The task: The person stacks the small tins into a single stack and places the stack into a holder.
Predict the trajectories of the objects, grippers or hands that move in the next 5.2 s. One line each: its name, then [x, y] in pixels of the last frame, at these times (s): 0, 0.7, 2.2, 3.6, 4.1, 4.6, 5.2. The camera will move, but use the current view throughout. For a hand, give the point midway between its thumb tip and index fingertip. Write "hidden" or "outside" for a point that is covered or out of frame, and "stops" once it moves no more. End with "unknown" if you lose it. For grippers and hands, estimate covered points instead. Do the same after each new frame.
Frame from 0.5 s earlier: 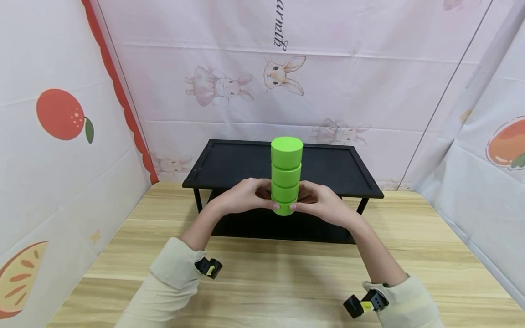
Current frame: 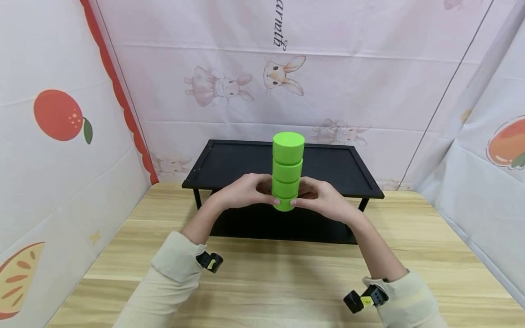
stack of four green round tins: [287, 172] [288, 166] [289, 158] [286, 150] [285, 148] [283, 145] [282, 144]
left hand: [277, 194] [278, 187] [281, 178] [277, 169] [276, 166] [276, 163] [275, 162]
right hand: [286, 193] [287, 187] [288, 178] [285, 169] [284, 165] [283, 163] [282, 161]

